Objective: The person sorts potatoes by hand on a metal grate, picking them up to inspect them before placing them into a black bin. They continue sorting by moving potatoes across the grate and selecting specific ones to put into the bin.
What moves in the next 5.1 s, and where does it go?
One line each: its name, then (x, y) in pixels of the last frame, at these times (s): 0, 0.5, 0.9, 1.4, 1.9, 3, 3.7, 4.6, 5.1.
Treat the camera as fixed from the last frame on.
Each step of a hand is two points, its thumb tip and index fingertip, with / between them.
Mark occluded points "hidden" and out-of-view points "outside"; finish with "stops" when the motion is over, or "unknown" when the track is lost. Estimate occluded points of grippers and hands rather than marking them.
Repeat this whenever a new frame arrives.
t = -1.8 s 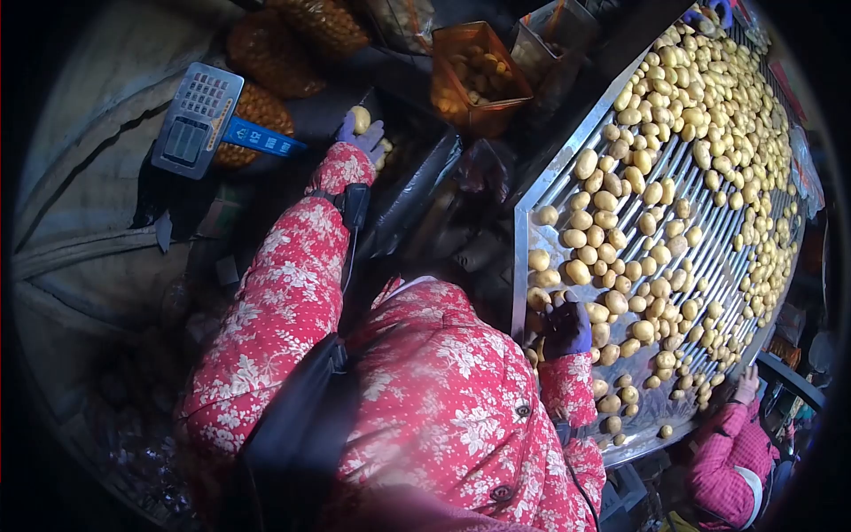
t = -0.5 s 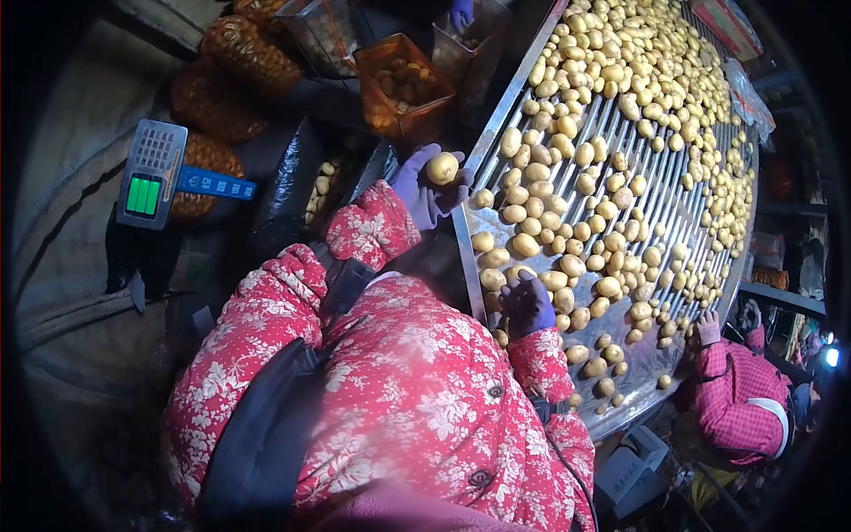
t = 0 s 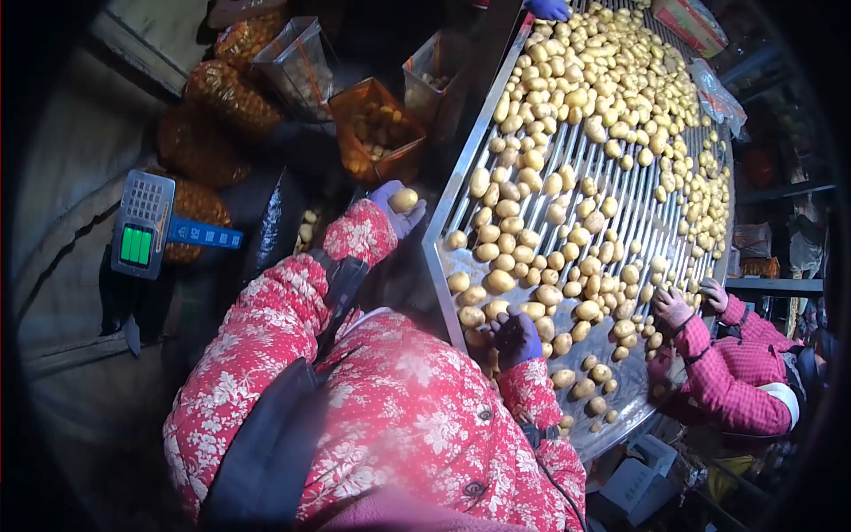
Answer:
handful of yellow potatoes: hidden hidden hidden hidden (492, 254) (517, 291) (512, 276) (472, 312) (362, 278)
oval yellow potato: hidden hidden hidden hidden hidden hidden hidden (530, 309) (389, 260)
left hand: (396, 181)/(404, 185) (479, 146)/(474, 130) (494, 234)/(500, 216) (549, 268)/(560, 270) (493, 229)/(518, 241) (526, 259)/(544, 273) (517, 245)/(541, 252) (487, 288)/(510, 293) (354, 256)/(380, 253)
right hand: (522, 311)/(507, 305) (530, 326)/(522, 320) (619, 258)/(628, 252) (578, 276)/(596, 256) (559, 221)/(568, 214) (628, 280)/(642, 269) (524, 308)/(536, 283) (538, 304)/(530, 287) (471, 311)/(462, 302)

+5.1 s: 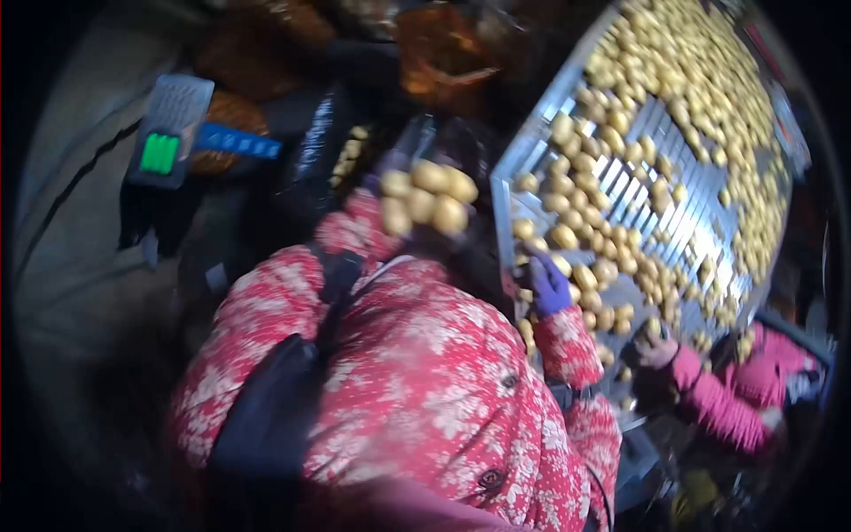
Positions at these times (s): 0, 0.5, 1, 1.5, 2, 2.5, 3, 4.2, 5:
handful of yellow potatoes: hidden hidden hidden (557, 264) (507, 263) (500, 241) (516, 254) (399, 187) hidden
oblong tan potato: hidden hidden hidden hidden hidden hidden hidden (550, 292) (486, 251)
left hand: (421, 173)/(449, 175) (400, 155)/(420, 163) (549, 249)/(558, 260) (560, 287)/(578, 253) (532, 248)/(545, 248) (513, 211)/(542, 233) (524, 221)/(549, 238) (385, 156)/(421, 161) (519, 264)/(530, 264)
right hand: (534, 258)/(524, 246) (582, 299)/(598, 280) (574, 284)/(589, 271) (572, 297)/(596, 289) (595, 272)/(612, 263) (570, 245)/(578, 234) (545, 288)/(546, 275) (594, 316)/(605, 301) (565, 299)/(578, 273)

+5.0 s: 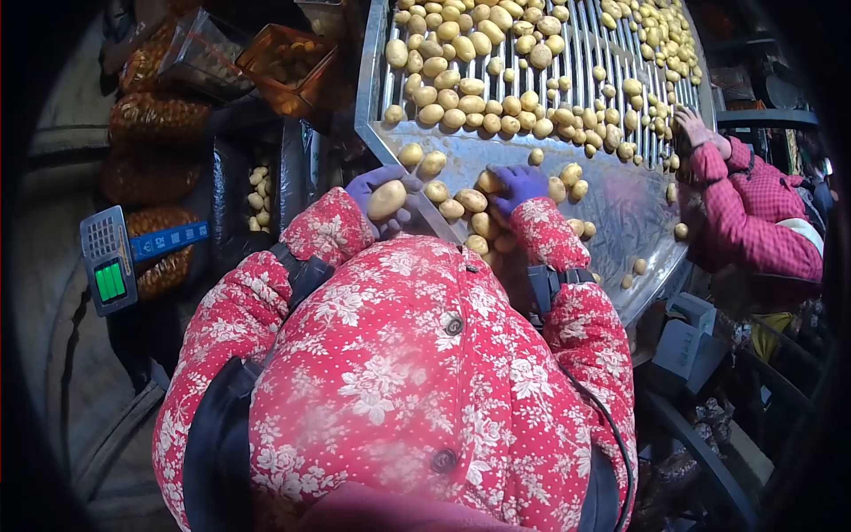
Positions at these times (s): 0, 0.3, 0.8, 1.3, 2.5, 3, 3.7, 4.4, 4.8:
pale yellow potato: (491, 182) (417, 181) (400, 177) (379, 182) hidden hidden hidden hidden hidden
brownish potato: hidden hidden (462, 187) (406, 194) hidden hidden hidden hidden hidden
small yellow potato: hidden hidden hidden hidden (396, 206) (402, 212) (335, 166) hidden hidden
left hand: (401, 188)/(416, 182) (408, 192)/(431, 197) (391, 177)/(428, 171) (368, 183)/(406, 176) (415, 184)/(430, 175) (429, 196)/(440, 182) (330, 129)/(355, 126) (352, 32)/(391, 41) (480, 145)/(493, 168)
right hand: (496, 198)/(491, 167) (471, 187)/(478, 155) (464, 213)/(457, 185) (445, 197)/(442, 185) (504, 230)/(513, 220) (471, 228)/(480, 215) (473, 212)/(470, 203) (521, 277)/(518, 272) (536, 253)/(551, 231)

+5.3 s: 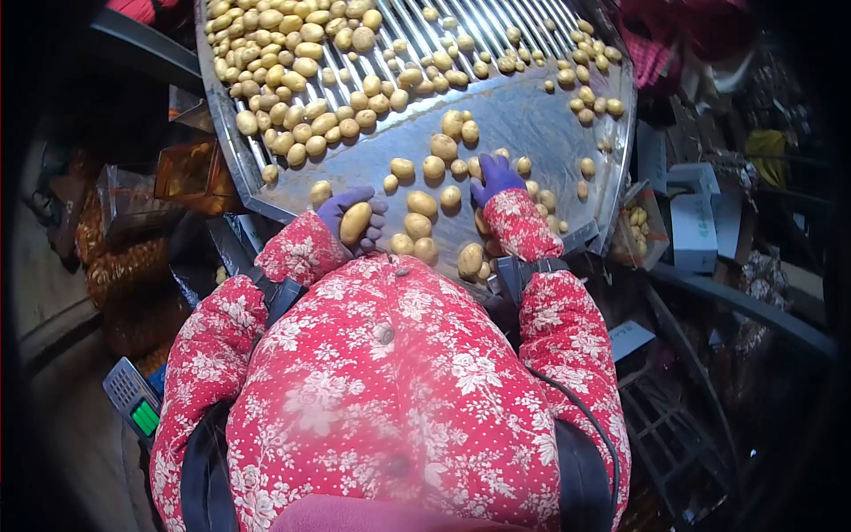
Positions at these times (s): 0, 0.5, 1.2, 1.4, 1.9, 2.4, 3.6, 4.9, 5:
handful of yellow potatoes: (355, 222) (341, 230) (337, 221) (335, 218) (293, 215) (295, 234) hidden hidden hidden
oval golden potato: hidden hidden hidden hidden (395, 189) (324, 226) hidden hidden hidden
left hand: (367, 196)/(387, 208) (338, 209)/(366, 203) (315, 191)/(354, 181) (310, 191)/(349, 186) (289, 223)/(289, 206) (268, 229)/(268, 218) (401, 195)/(428, 208) (391, 223)/(408, 205) (390, 226)/(407, 207)
right hand: (470, 184)/(481, 156) (458, 133)/(444, 115) (392, 207)/(386, 168) (451, 181)/(454, 164) (402, 191)/(396, 171) (350, 225)/(340, 201) (465, 234)/(474, 208) (543, 234)/(557, 208) (536, 241)/(545, 215)

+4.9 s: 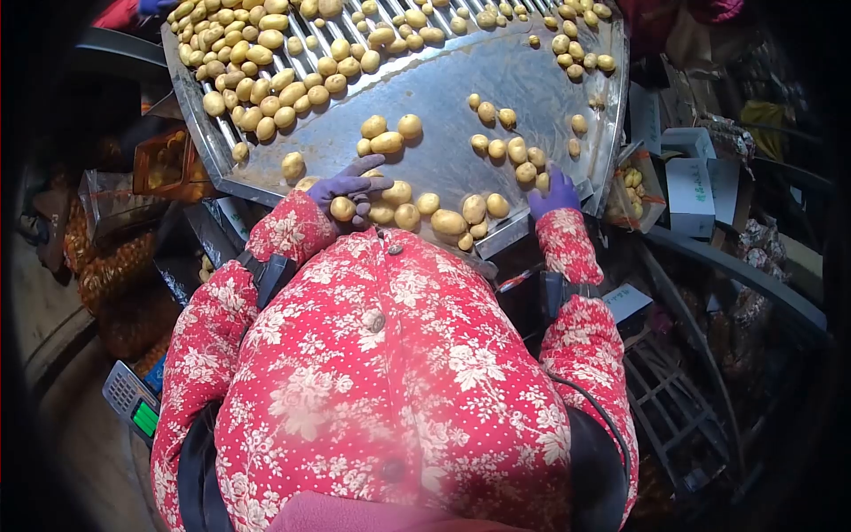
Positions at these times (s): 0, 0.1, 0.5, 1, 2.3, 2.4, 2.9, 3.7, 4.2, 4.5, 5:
handful of yellow potatoes: (342, 209) (340, 210) (342, 218) (339, 190) (207, 261) (183, 282) hidden hidden hidden hidden hidden
handful of yellow potatoes: hidden hidden hidden hidden hidden hidden hidden hidden (319, 188) (306, 211) (297, 205)
left hand: (366, 187)/(384, 168) (365, 190)/(383, 169) (360, 216)/(374, 162) (331, 164)/(364, 163) (184, 267)/(192, 235) (162, 289)/(167, 260) (232, 236)/(244, 227) (266, 141)/(302, 138) (325, 155)/(350, 158) (317, 179)/(338, 159) (295, 172)/(331, 172)
right hand: (533, 193)/(546, 166) (524, 199)/(532, 172) (465, 201)/(469, 167) (466, 206)/(465, 177) (384, 168)/(372, 152) (383, 166)/(370, 154) (269, 207)/(267, 183) (451, 230)/(458, 198) (403, 185)/(411, 158) (399, 162)/(404, 156) (410, 209)/(422, 185)

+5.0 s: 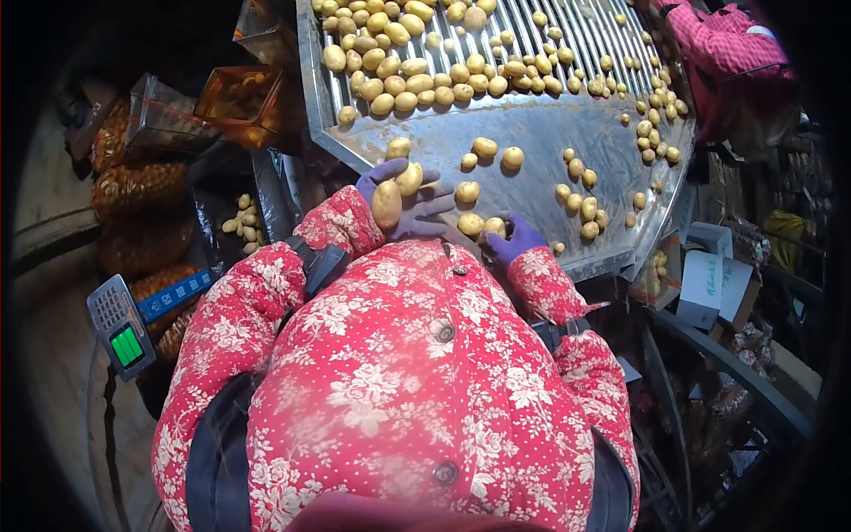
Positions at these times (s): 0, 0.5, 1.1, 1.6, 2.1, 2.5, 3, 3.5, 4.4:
handful of yellow potatoes: (395, 194) (397, 201) (345, 163) (284, 194) (208, 267) (234, 273) hidden hidden hidden
round tan potato: hidden hidden hidden (447, 177) (390, 181) (317, 187) (243, 197) (390, 141) hidden
left hand: (405, 162)/(439, 175) (400, 166)/(437, 176) (316, 137)/(366, 110) (259, 182)/(281, 153) (187, 274)/(192, 240) (219, 280)/(229, 265) (224, 203)/(228, 169) (400, 145)/(391, 100) (446, 166)/(462, 179)
right hand: (485, 233)/(499, 215) (479, 221)/(489, 211) (459, 208)/(458, 189) (439, 146)/(427, 152) (367, 157)/(361, 161) (351, 160)/(341, 158) (407, 207)/(399, 197) (406, 124)/(383, 117) (478, 204)/(473, 186)

